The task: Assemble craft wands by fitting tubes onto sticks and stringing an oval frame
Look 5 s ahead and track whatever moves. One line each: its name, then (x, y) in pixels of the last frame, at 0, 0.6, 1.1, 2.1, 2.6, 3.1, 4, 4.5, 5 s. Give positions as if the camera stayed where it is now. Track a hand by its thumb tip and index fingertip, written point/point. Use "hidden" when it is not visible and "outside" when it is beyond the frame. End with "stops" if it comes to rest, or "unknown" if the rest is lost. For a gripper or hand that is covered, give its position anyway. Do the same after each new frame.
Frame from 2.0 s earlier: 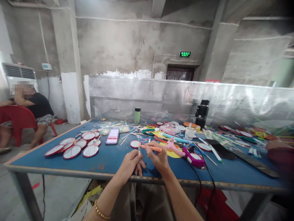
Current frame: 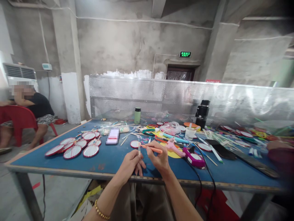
orange marker pen: (153, 149) (154, 147) (154, 143) (154, 143) (154, 146) stops
right hand: (148, 147)/(145, 149) (149, 146)/(147, 146) (151, 140)/(150, 144) (152, 140)/(150, 144) (149, 142)/(149, 147) stops

